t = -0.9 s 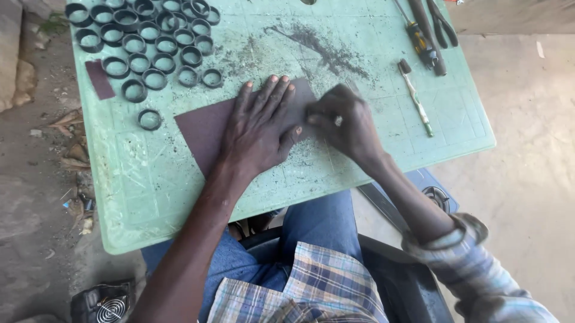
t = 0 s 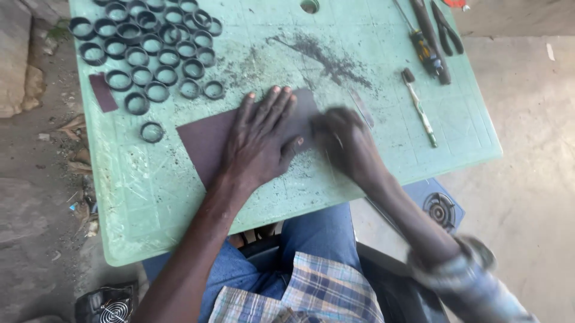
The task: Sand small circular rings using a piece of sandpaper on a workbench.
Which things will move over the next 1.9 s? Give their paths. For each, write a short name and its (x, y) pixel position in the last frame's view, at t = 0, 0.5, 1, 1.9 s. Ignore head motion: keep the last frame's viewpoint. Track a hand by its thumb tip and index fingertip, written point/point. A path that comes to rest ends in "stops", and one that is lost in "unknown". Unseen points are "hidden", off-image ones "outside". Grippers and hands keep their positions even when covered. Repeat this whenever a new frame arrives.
small black ring: (317, 127) (315, 113) (305, 97) (317, 125)
right hand: (319, 127)/(316, 123) (315, 125)/(312, 117) (307, 97)/(300, 86) (313, 120)/(311, 110)

